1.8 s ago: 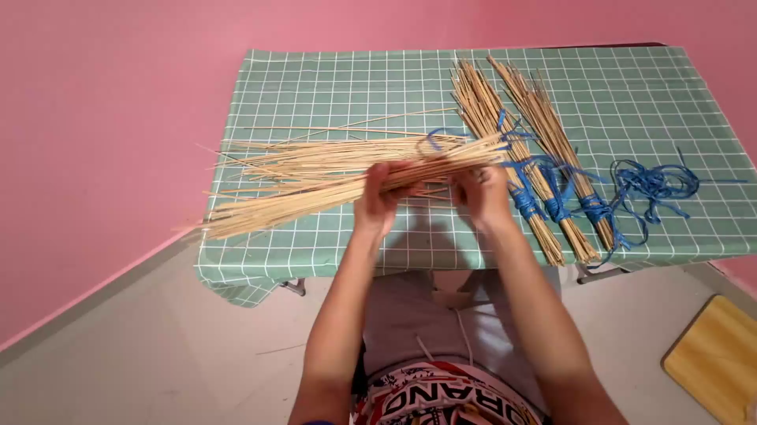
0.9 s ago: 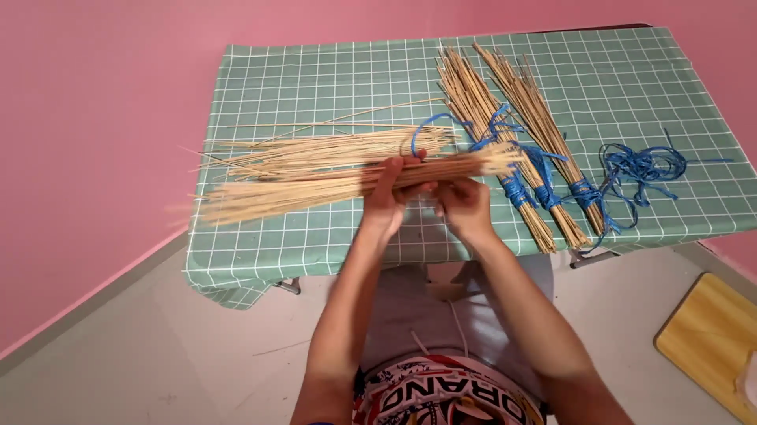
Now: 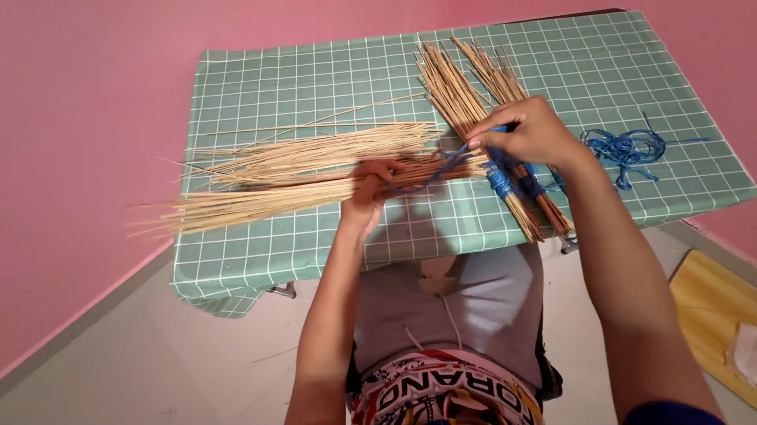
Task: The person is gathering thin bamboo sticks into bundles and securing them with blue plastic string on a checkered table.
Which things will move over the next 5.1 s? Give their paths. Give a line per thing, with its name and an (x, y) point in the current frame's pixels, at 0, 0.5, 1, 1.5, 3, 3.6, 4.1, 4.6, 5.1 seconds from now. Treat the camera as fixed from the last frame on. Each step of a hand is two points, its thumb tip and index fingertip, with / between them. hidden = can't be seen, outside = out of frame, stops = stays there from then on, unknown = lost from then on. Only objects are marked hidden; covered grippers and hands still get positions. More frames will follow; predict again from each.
thick bundle of bamboo sticks: (331, 192) (330, 190) (326, 195) (324, 193) (320, 176) (318, 178) (308, 168) (332, 187) (349, 182)
blue plastic string: (447, 166) (443, 177) (428, 179) (382, 194) (413, 182) (423, 191) (418, 189) (430, 183) (441, 202)
left hand: (383, 174)/(392, 178) (385, 173)/(392, 181) (395, 169)/(405, 165) (385, 162)/(392, 161) (375, 172)/(386, 173) (386, 181)/(394, 182) (389, 179)/(401, 178) (382, 175)/(390, 180) (384, 183)/(396, 187)
right hand: (469, 146)/(467, 136) (458, 148)/(459, 142) (442, 184)/(444, 141) (410, 248)/(397, 237) (416, 173)/(419, 174) (432, 191)/(441, 187) (430, 200)/(449, 197) (438, 208)/(441, 204) (465, 190)/(457, 183)

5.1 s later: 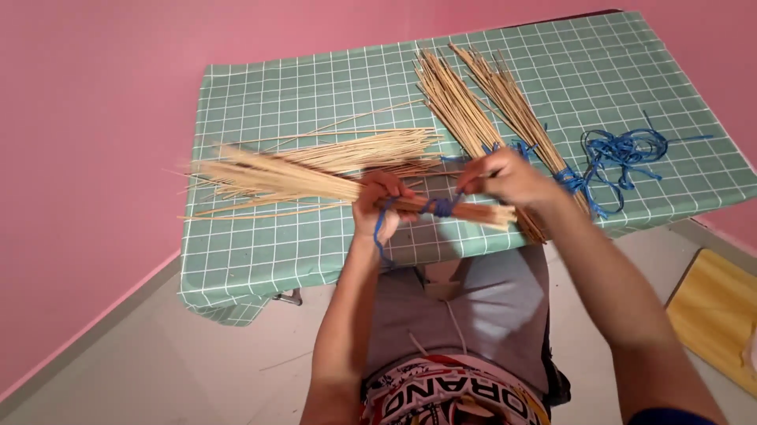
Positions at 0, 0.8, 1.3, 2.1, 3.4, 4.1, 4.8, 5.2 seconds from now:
thick bundle of bamboo sticks: (349, 189) (335, 195) (335, 198) (334, 191) (334, 191) (331, 192) (332, 191) (333, 185)
blue plastic string: (440, 207) (447, 196) (448, 200) (436, 195) (430, 193) stops
left hand: (384, 189)/(395, 193) (404, 185)/(414, 189) (405, 182)/(418, 171) (431, 205)/(420, 195) (416, 191)/(394, 159) (393, 178)/(403, 181) (429, 216)/(421, 210) (410, 197)/(405, 188)
right hand: (463, 194)/(454, 187) (466, 178)/(467, 176) (453, 176)/(454, 156) (439, 165)/(440, 126) (434, 163)/(428, 130) (432, 165)/(425, 134) (438, 160)/(434, 120) (442, 164)/(435, 131)

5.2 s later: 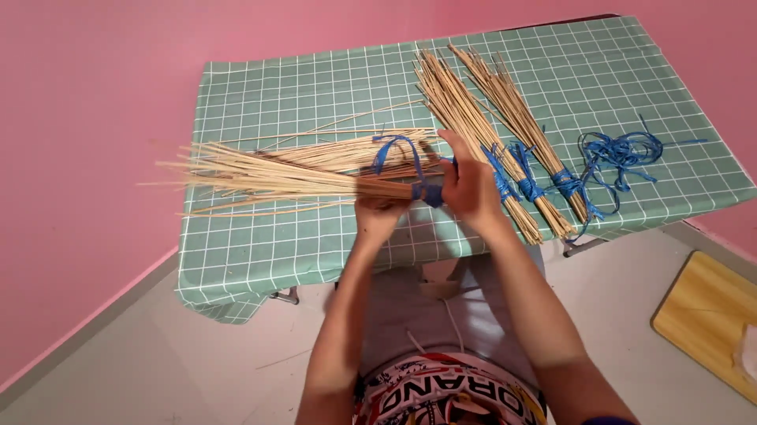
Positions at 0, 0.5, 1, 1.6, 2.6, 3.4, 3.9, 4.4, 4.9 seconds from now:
thick bundle of bamboo sticks: (334, 183) (334, 195) (336, 180) (336, 181) (342, 173) (341, 179) (339, 181) (336, 203) (335, 196)
left hand: (411, 196)/(405, 186) (396, 191)/(406, 181) (419, 196)/(400, 174) (413, 196)/(405, 172) (416, 190)/(413, 191) (431, 191)/(404, 160) (430, 203)/(416, 175) (427, 201)/(428, 195) (407, 183)/(406, 169)
right hand: (444, 162)/(437, 130) (442, 165)/(436, 136) (452, 152)/(447, 120) (445, 161)/(448, 124) (461, 155)/(476, 109) (456, 153)/(474, 112) (458, 161)/(472, 118) (442, 164)/(452, 120) (438, 170)/(444, 130)

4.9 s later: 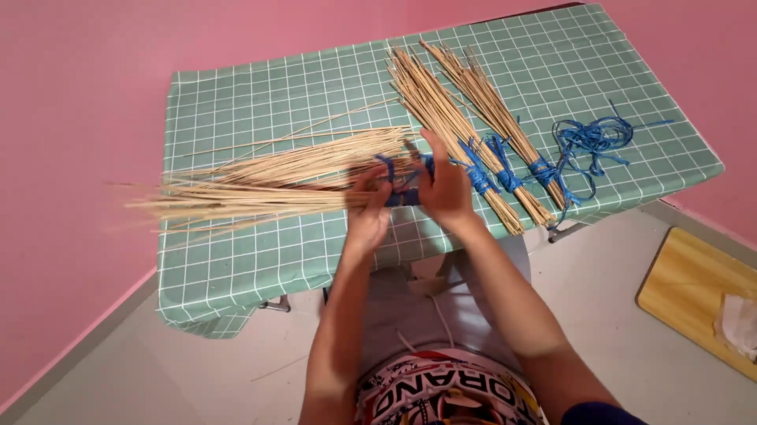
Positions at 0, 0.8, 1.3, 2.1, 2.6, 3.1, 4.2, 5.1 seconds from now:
left hand: (386, 182)/(384, 168) (384, 183)/(381, 177) (386, 185)/(382, 183) (381, 185)/(379, 179) (399, 194)/(393, 190) (389, 186)/(387, 190) (388, 183)/(385, 188) (392, 191)/(390, 196)
right hand: (415, 167)/(418, 126) (397, 190)/(412, 175) (396, 183)/(391, 176) (403, 183)/(406, 174) (403, 183)/(397, 180) (395, 191)/(410, 160) (397, 197)/(400, 180) (400, 191)/(396, 178)

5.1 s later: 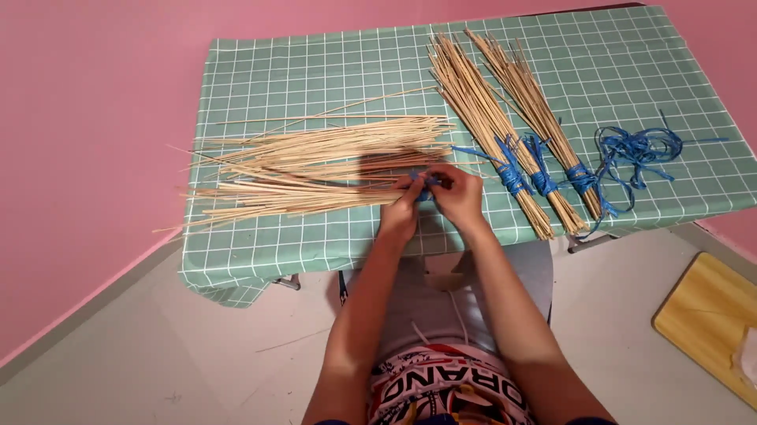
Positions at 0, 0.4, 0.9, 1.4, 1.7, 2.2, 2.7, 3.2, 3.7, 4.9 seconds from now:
thick bundle of bamboo sticks: (334, 197) (333, 192) (337, 201) (335, 204) (334, 199) (339, 180) (501, 100) (507, 117) stops
blue plastic string: (423, 188) (427, 191) (428, 189) (430, 189) (426, 190) (431, 200) (530, 144) (546, 153) stops
left hand: (419, 182)/(417, 187) (419, 175)/(416, 180) (409, 178)/(412, 181) (409, 179)/(416, 183) (406, 179)/(411, 183) (411, 181)/(413, 183) (416, 189)/(413, 164) (413, 192)/(422, 179) (420, 195)/(434, 194) (380, 166)/(394, 170)
right hand: (428, 183)/(426, 169) (437, 176)/(439, 169) (463, 177)/(468, 153) (469, 174)/(473, 155) (466, 182)/(459, 161) (437, 208)/(431, 185) (536, 165)/(539, 140) (509, 164)/(506, 145) (466, 168)/(462, 153) (462, 149)/(449, 146)

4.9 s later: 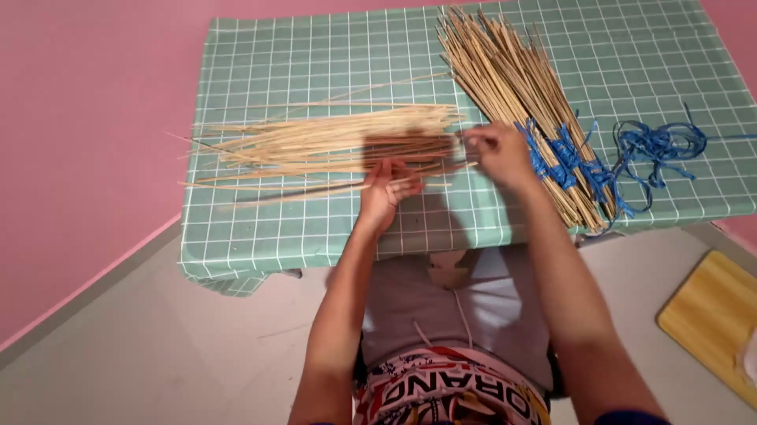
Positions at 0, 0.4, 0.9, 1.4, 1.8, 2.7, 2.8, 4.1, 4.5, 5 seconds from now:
left hand: (387, 160)/(401, 164) (390, 162)/(406, 168) (392, 161)/(410, 169) (397, 165)/(412, 155) (386, 162)/(415, 162) (382, 161)/(409, 177) (381, 161)/(410, 178) (360, 161)/(394, 179) (372, 160)/(406, 164) (382, 161)/(403, 168)
right hand: (474, 145)/(461, 141) (447, 160)/(448, 145) (461, 136)/(460, 139) (463, 153)/(463, 153) (449, 158)/(480, 135) (474, 174)/(491, 152) (475, 168)/(474, 160) (458, 174)/(452, 173) (474, 163)/(473, 158) (481, 167)/(486, 151)

